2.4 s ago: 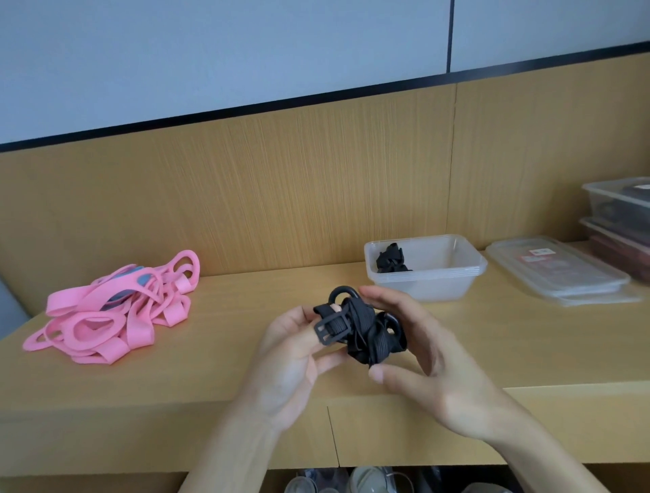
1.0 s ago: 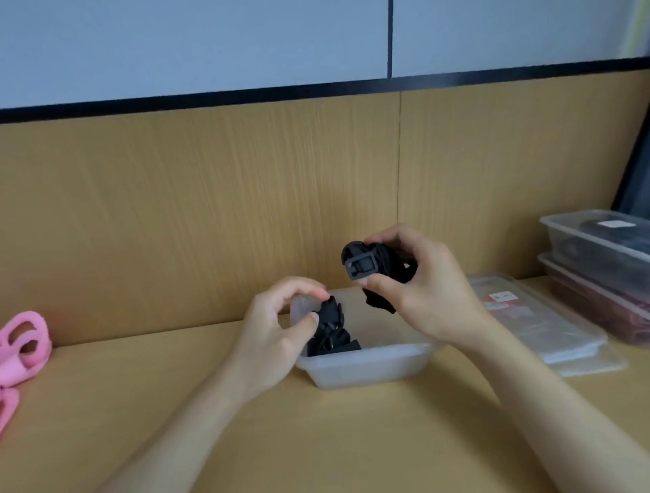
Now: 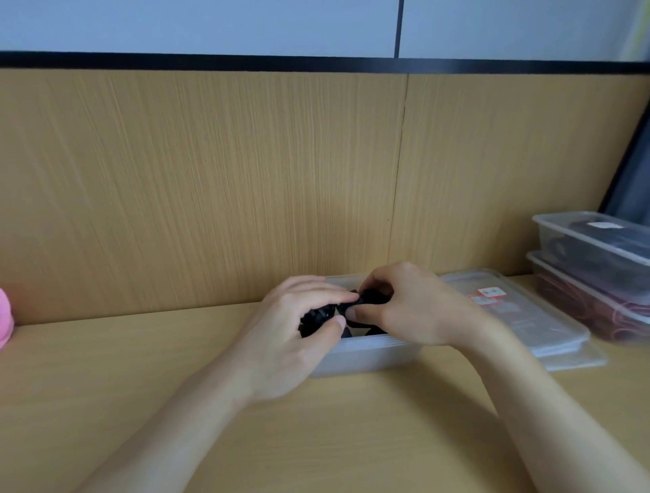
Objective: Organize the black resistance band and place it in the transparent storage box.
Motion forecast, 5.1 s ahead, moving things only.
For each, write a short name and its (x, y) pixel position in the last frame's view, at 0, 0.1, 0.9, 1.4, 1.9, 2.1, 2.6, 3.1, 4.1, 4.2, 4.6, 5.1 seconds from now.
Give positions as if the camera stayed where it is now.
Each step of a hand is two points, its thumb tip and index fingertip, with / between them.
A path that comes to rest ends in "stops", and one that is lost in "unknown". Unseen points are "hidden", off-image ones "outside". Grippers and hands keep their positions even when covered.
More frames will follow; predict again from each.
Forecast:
transparent lid with label: (513, 308) (513, 308) (513, 308) (511, 315) (468, 292) (441, 284) (348, 281) (346, 300) (350, 304) (349, 304) (346, 303) (331, 289)
left hand: (338, 318)/(360, 295) (337, 318)/(360, 297) (354, 326)/(357, 297) (348, 313)/(357, 294) (327, 298)/(339, 283) (321, 291)/(330, 280) (300, 262)/(303, 252) (286, 292)/(304, 267) (351, 326)/(323, 255) (350, 327)/(324, 256) (347, 337)/(328, 269) (325, 314)/(314, 267)
right hand: (342, 308)/(359, 307) (346, 301)/(359, 301) (435, 249)/(423, 252) (469, 287)/(473, 285) (439, 269)/(445, 279) (422, 265)/(427, 281) (339, 296)/(352, 311) (382, 264)/(376, 259) (357, 293)/(348, 261) (353, 295)/(347, 261) (343, 296)/(340, 262) (336, 280)/(330, 265)

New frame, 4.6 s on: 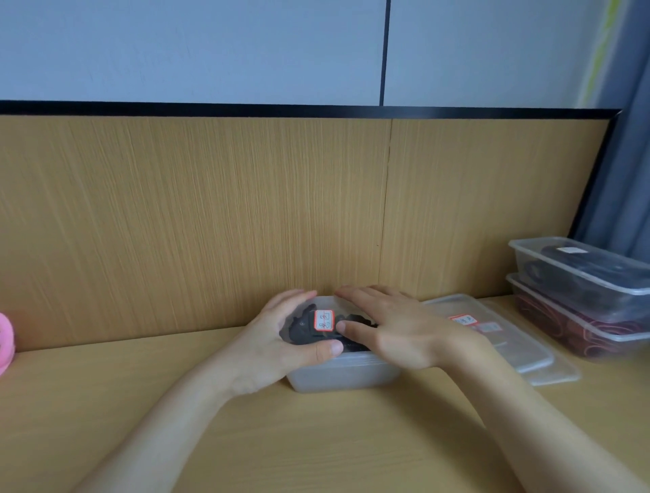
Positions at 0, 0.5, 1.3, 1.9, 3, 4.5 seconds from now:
black resistance band with buckle: (352, 333) (352, 333) (348, 315) (333, 309) (490, 232) hidden
black resistance band bundle: (303, 327) (303, 327) (296, 312) (283, 304) (435, 223) hidden
transparent storage box: (342, 351) (342, 351) (323, 324) (309, 319) (464, 233) (617, 254)
transparent lid with label: (340, 325) (328, 312) (325, 306) (311, 300) (472, 214) (622, 224)
left hand: (342, 358)/(323, 293) (321, 336)/(309, 291) (284, 296)/(294, 281) (268, 283)/(287, 274) (284, 315)/(290, 292) (202, 351)/(205, 327)
right hand: (338, 319)/(334, 286) (331, 303)/(325, 289) (329, 337)/(335, 286) (330, 335)/(335, 283) (465, 232)/(494, 210) (329, 325)/(324, 319)

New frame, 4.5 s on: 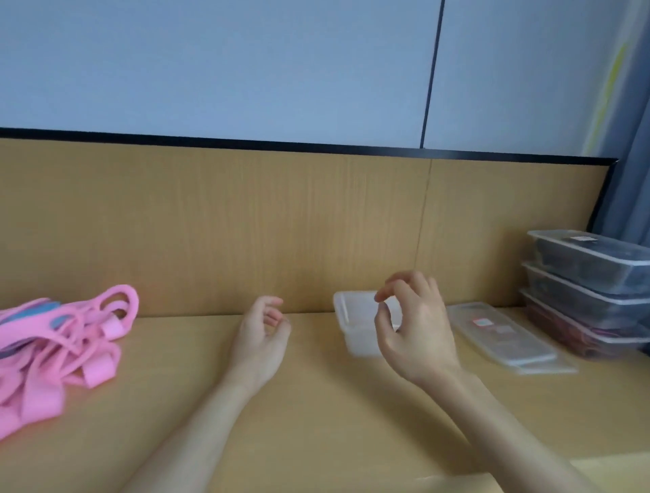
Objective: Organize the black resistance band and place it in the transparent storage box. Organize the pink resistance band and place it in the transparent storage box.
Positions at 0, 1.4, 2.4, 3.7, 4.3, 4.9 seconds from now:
pink resistance bands with loop handles: (76, 333) (81, 348) (110, 331) (91, 337) (115, 331) (105, 341)
left hand: (281, 324)/(284, 306) (34, 320)/(39, 331) (60, 321)/(70, 324) (70, 322)/(76, 328) (61, 298)/(79, 305) (81, 302)/(109, 307)
right hand: (386, 307)/(381, 303) (105, 363)/(95, 349) (161, 344)/(135, 315) (130, 344)/(109, 286) (164, 296)/(156, 308) (114, 331)/(101, 320)

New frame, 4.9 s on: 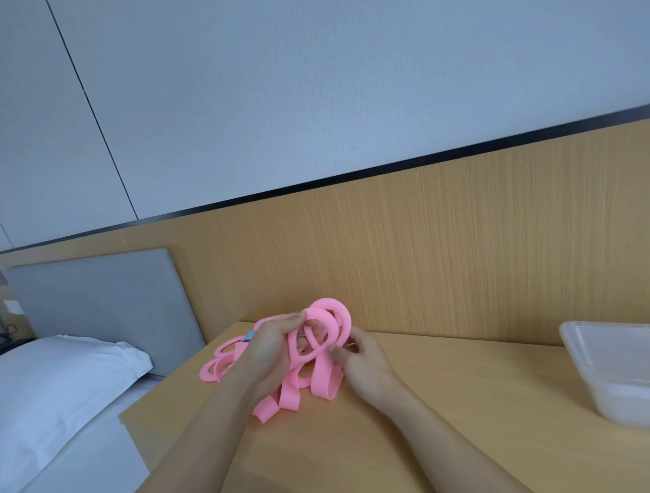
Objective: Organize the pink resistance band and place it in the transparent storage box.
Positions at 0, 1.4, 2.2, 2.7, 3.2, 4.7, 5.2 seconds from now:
pink resistance bands with loop handles: (319, 344) (323, 349) (305, 305) (321, 275) (323, 247) (486, 180) (521, 185)
left hand: (306, 318)/(323, 322) (333, 303)/(315, 305) (325, 234)/(322, 270) (334, 215)/(336, 223) (324, 147)/(322, 154) (501, 273)/(502, 260) (560, 325)/(537, 325)
right hand: (328, 344)/(320, 334) (348, 346)/(344, 348) (334, 275)/(330, 273) (348, 210)/(357, 196) (339, 140)/(342, 148) outside outside

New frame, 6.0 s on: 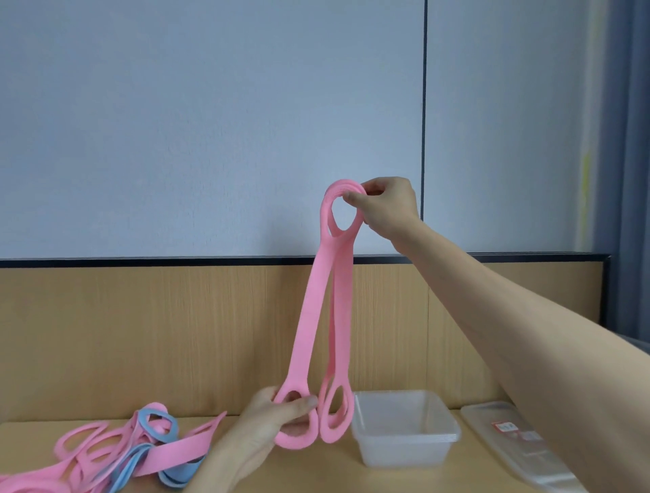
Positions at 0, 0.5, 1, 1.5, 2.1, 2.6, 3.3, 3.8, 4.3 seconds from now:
pink resistance bands with loop handles: (325, 310) (325, 308) (327, 307) (322, 335) (334, 357) (346, 372) (350, 409) (352, 377) (349, 395)
left hand: (321, 407)/(315, 405) (326, 405)/(334, 411) (278, 401)/(289, 381) (220, 380)/(231, 360) (224, 389)/(230, 372) (243, 374)/(257, 366) (292, 319)/(307, 321) (334, 317)/(347, 318) (346, 327)/(358, 327)
right hand: (345, 193)/(352, 198) (337, 193)/(343, 198) (381, 203)/(382, 214) (421, 284)/(419, 289) (435, 324)/(431, 329) (447, 344)/(438, 343) (384, 315)/(386, 329) (350, 305)/(353, 326) (338, 331)/(358, 343)

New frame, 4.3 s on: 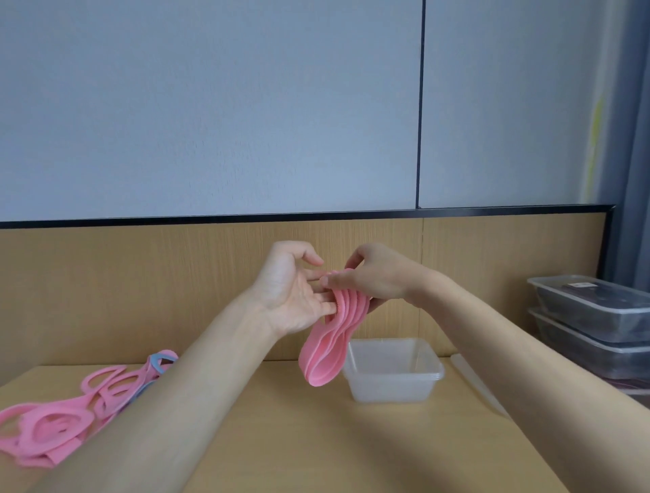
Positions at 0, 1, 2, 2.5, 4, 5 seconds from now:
pink resistance bands with loop handles: (333, 333) (335, 295) (375, 317) (392, 330) (384, 360) (386, 360)
transparent lid with label: (477, 381) (477, 381) (477, 381) (477, 381) (477, 381) (478, 360)
left hand: (327, 269)/(344, 274) (304, 313)/(336, 352) (357, 320)/(355, 316) (376, 323)/(366, 318) (382, 364)/(386, 343) (382, 363)/(384, 345)
right hand: (324, 277)/(344, 289) (329, 274)/(322, 254) (382, 293)/(380, 299) (408, 314)/(399, 299) (399, 352)/(391, 346) (449, 362)/(498, 345)

